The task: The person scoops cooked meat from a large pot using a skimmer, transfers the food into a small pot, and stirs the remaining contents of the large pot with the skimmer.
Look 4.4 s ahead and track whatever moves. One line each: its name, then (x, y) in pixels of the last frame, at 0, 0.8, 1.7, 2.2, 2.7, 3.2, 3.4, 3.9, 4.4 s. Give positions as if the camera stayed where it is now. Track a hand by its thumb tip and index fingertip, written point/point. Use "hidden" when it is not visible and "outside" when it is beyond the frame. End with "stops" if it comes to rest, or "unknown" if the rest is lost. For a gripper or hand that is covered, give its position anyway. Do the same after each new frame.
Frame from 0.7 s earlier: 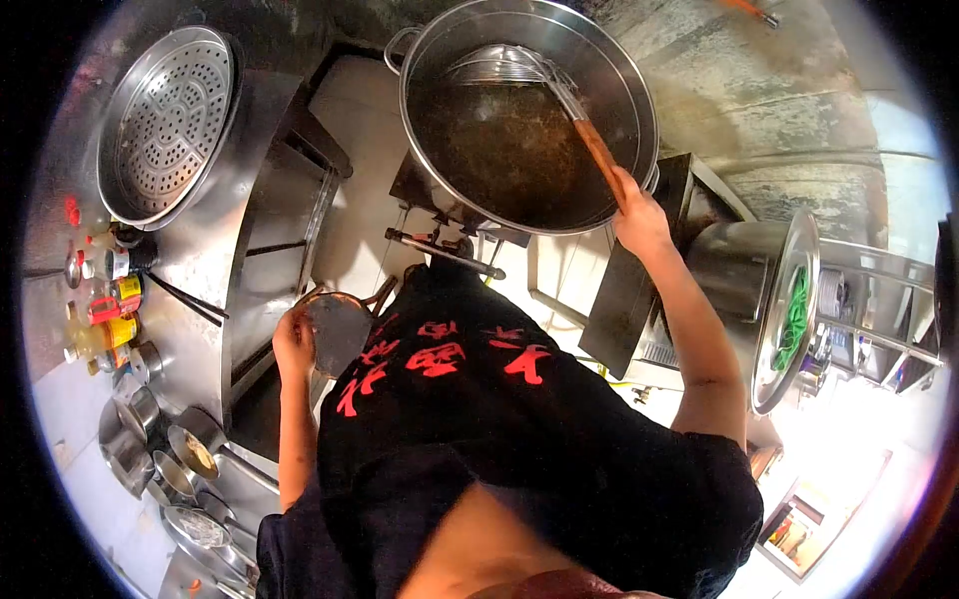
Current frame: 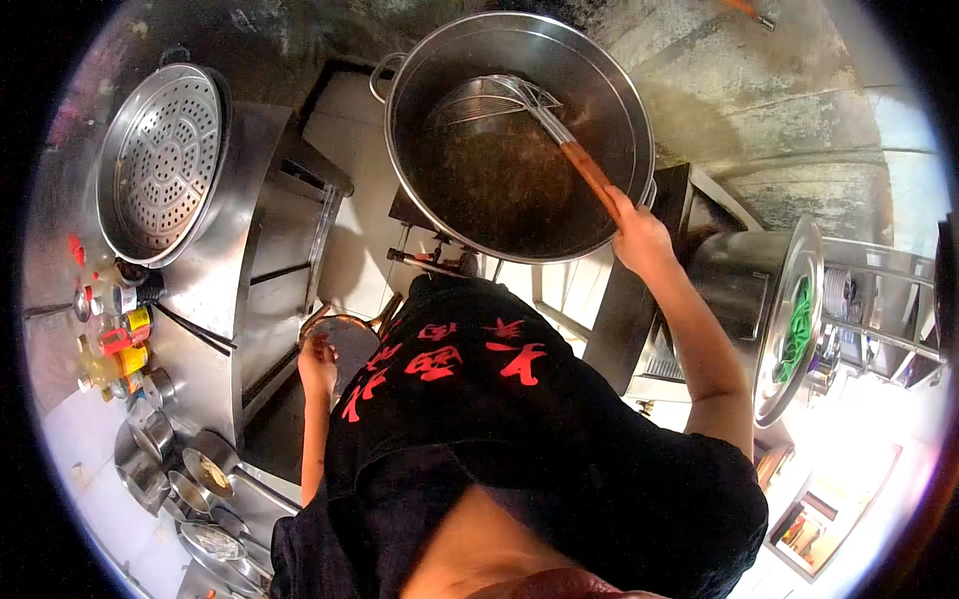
metal skimmer with wooden handle: (551, 127) (537, 127) (580, 141) (563, 186) (534, 182) (521, 175) (525, 178) (538, 192) (524, 171)
left hand: (324, 345)/(327, 336) (333, 349)/(337, 343) (337, 352)/(341, 346) (343, 353)/(347, 346) (350, 350)/(353, 344) (344, 346)/(348, 340) (348, 344)/(353, 339) (351, 339)/(356, 334) (347, 335)/(352, 330)
right hand: (623, 233)/(614, 186) (601, 213)/(590, 171) (626, 198)/(624, 209) (616, 226)/(621, 230) (578, 225)/(589, 227) (558, 225)/(564, 232) (567, 231)/(575, 236) (581, 229)/(589, 234) (557, 218)/(564, 228)

